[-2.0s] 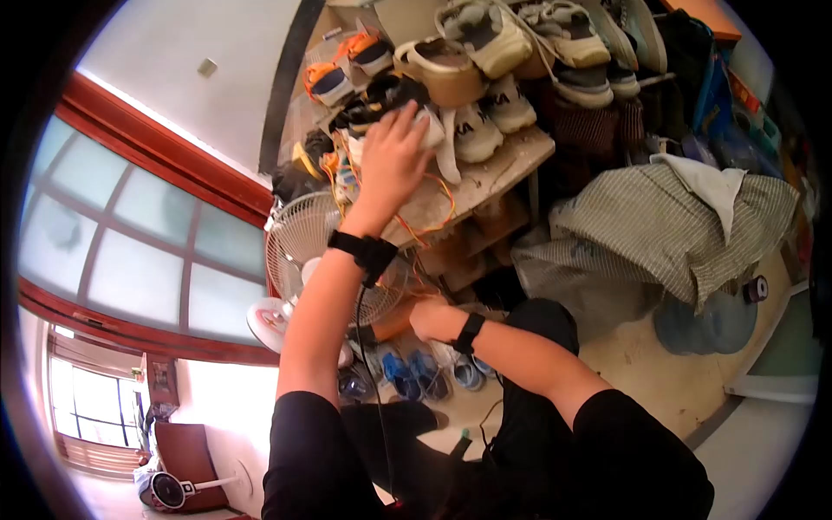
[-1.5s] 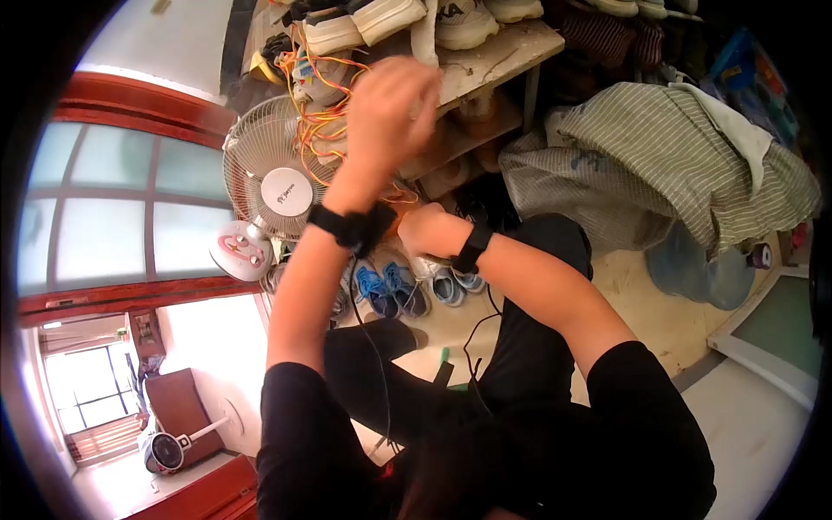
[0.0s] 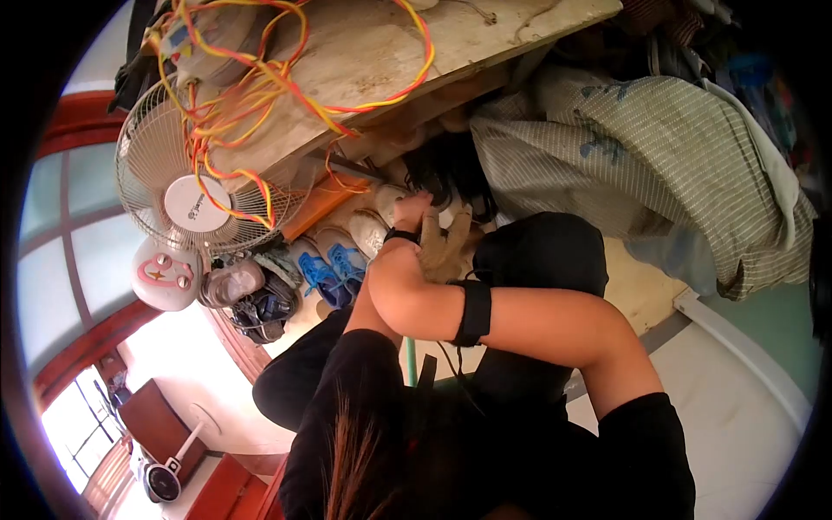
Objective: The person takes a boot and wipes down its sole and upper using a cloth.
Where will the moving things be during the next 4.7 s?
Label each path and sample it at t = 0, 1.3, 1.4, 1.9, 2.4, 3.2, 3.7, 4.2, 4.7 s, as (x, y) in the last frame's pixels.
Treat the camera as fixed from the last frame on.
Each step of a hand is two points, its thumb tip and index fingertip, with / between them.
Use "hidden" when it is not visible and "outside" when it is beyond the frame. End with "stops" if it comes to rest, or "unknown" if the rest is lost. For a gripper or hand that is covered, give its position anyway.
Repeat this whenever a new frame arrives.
black leather boot with tan sole: (429, 172) (255, 299) (247, 302) (245, 301) (248, 300) (235, 294) (234, 289) (242, 282) (238, 273)
tan cloth: (446, 247) (238, 315) (234, 321) (230, 297) (258, 247) (263, 310) (250, 302) (259, 309) (266, 301)
left hand: (428, 208)/(428, 195) (214, 303)/(238, 319) (204, 306)/(228, 314) (202, 305)/(219, 301) (202, 311)/(214, 306) (197, 313)/(203, 306) (204, 306)/(215, 298) (219, 300)/(229, 300) (216, 295)/(225, 295)
right hand: (410, 275)/(412, 255) (249, 314)/(222, 300) (250, 321)/(217, 309) (254, 310)/(213, 291) (239, 232)/(235, 215) (271, 312)/(252, 305) (253, 300)/(237, 289) (260, 314)/(247, 299) (281, 302)/(246, 287)

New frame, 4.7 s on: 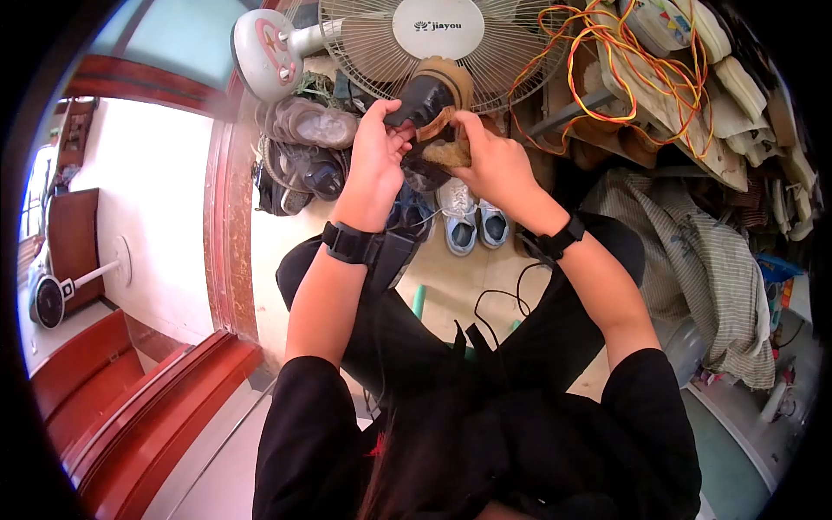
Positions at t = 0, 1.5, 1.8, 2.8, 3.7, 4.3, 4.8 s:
black leather boot with tan sole: (429, 107) (456, 126) (432, 117) (418, 134) (412, 116) (414, 114) (428, 126)
tan cloth: (449, 152) (453, 174) (459, 148) (467, 123) (442, 170) (463, 146) (454, 143)
left hand: (396, 100)/(395, 110) (423, 115)/(435, 125) (404, 111)/(415, 115) (387, 118)/(391, 119) (374, 110)/(378, 111) (373, 104)/(385, 106) (399, 106)/(413, 113)
right hand: (455, 166)/(451, 123) (455, 183)/(446, 155) (466, 146)/(466, 117) (481, 134)/(468, 100) (453, 179)/(440, 153) (472, 131)/(465, 112) (450, 154)/(438, 117)

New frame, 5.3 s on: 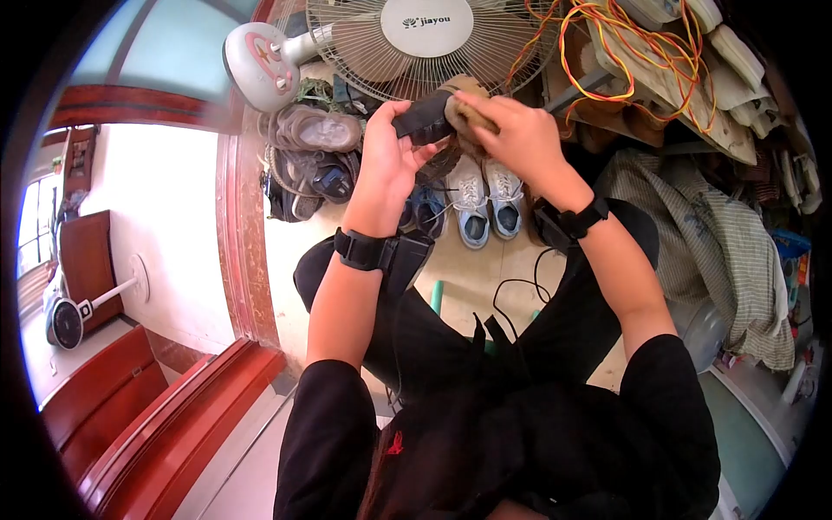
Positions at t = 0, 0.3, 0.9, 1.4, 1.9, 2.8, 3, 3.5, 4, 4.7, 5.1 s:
black leather boot with tan sole: (430, 121) (430, 122) (435, 130) (443, 115) (408, 126) (442, 139) (436, 136) (419, 107) (427, 116) (443, 168) (454, 166)
tan cloth: (468, 114) (474, 112) (469, 127) (493, 107) (468, 129) (475, 140) (473, 149) (450, 161) (495, 119) (472, 146) (472, 134)
left hand: (402, 101)/(416, 106) (402, 105)/(414, 109) (418, 111)/(433, 117) (415, 103)/(429, 106) (453, 132)/(450, 135) (448, 131)/(452, 123) (432, 125)/(435, 119) (368, 101)/(368, 103) (384, 98)/(398, 103) (421, 128)/(429, 145) (427, 139)/(432, 154)
right hand: (473, 124)/(461, 96) (474, 120)/(467, 87) (454, 145)/(447, 110) (484, 94)/(490, 66) (461, 129)/(447, 108) (469, 140)/(457, 117) (467, 151)/(459, 126) (458, 167)/(445, 146) (488, 106)/(482, 80) (489, 153)/(469, 149) (475, 134)/(463, 126)

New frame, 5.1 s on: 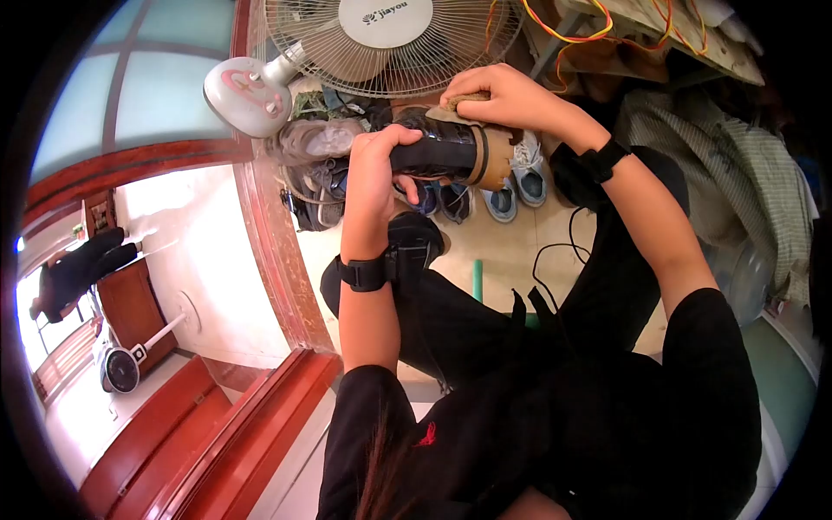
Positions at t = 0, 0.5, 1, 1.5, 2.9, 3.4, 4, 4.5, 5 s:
black leather boot with tan sole: (445, 148) (447, 151) (444, 159) (435, 145) (403, 35) (402, 36) (387, 37) (386, 41) (381, 42)
tan cloth: (458, 110) (459, 113) (464, 131) (471, 107) (484, 157) (489, 160) (490, 154) (494, 90) (430, 69)
left hand: (408, 128)/(420, 141) (408, 130)/(422, 143) (418, 118)/(432, 137) (399, 114)/(406, 131) (458, 100)/(450, 92) (482, 103)/(460, 102) (459, 86)/(437, 106) (455, 100)/(439, 115) (457, 105)/(447, 111)
right hand: (460, 110)/(448, 105) (464, 112)/(452, 105) (474, 131)/(462, 128) (478, 103)/(476, 97) (474, 69)/(446, 103) (479, 77)/(462, 105) (470, 87)/(451, 111) (469, 60)/(464, 62) (438, 81)/(423, 55)

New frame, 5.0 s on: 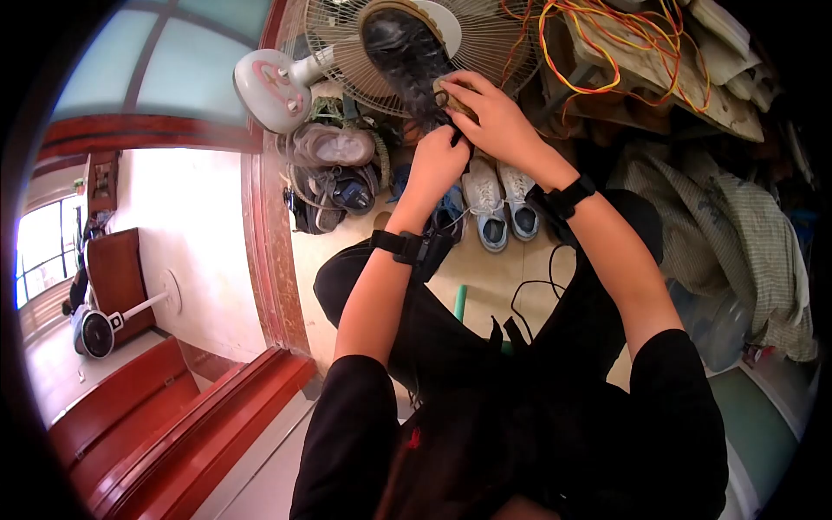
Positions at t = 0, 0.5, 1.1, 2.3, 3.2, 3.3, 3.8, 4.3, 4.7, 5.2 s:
tan cloth: (449, 99) (460, 120) (463, 95) (437, 105) (459, 142) (460, 144) (463, 153) (464, 142) (449, 113) (448, 110)
left hand: (467, 136)/(456, 140) (476, 148)/(467, 145) (449, 141)/(435, 146) (455, 146)/(442, 148) (442, 153)/(429, 155) (442, 153)/(428, 157) (444, 150)/(425, 156) (442, 139)/(422, 152) (443, 137)/(423, 150) (440, 133)/(421, 145)
right hand: (453, 110)/(444, 85) (464, 129)/(452, 113) (463, 100)/(453, 75) (440, 109)/(421, 91) (445, 115)/(435, 100) (443, 115)/(436, 100) (444, 113)/(437, 102) (442, 100)/(432, 89) (441, 112)/(434, 96) (442, 113)/(434, 100)

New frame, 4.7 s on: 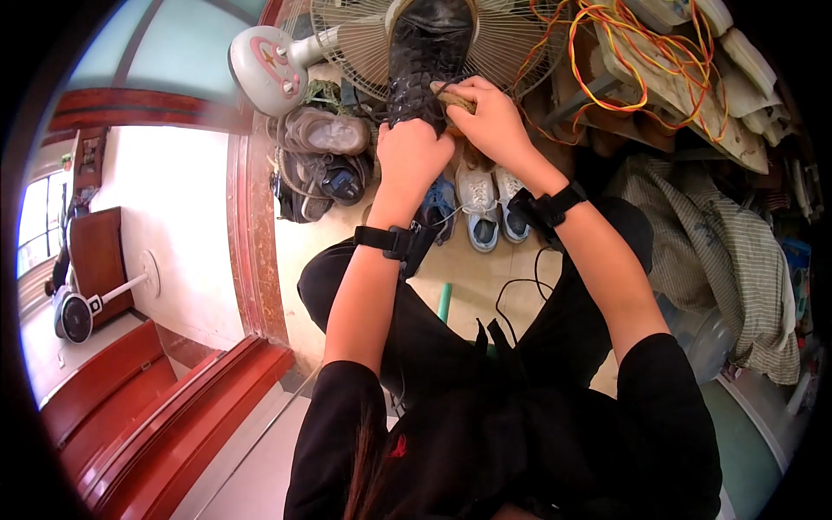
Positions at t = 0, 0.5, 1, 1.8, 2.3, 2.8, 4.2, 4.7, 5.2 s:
tan cloth: (459, 109) (459, 106) (457, 112) (480, 69) (445, 73) (457, 96) (445, 79) (441, 87) (428, 83)
left hand: (448, 134)/(425, 145) (446, 129)/(423, 140) (446, 129)/(425, 141) (448, 131)/(427, 144) (452, 135)/(432, 144) (456, 136)/(441, 140) (466, 139)/(458, 121) (461, 142)/(458, 125) (464, 145)/(461, 128)
right hand: (451, 108)/(444, 89) (453, 109)/(444, 95) (452, 115)/(439, 99) (473, 69)/(469, 54) (458, 106)/(431, 83) (461, 124)/(435, 105) (443, 119)/(427, 104) (446, 124)/(426, 104) (438, 113)/(413, 92)

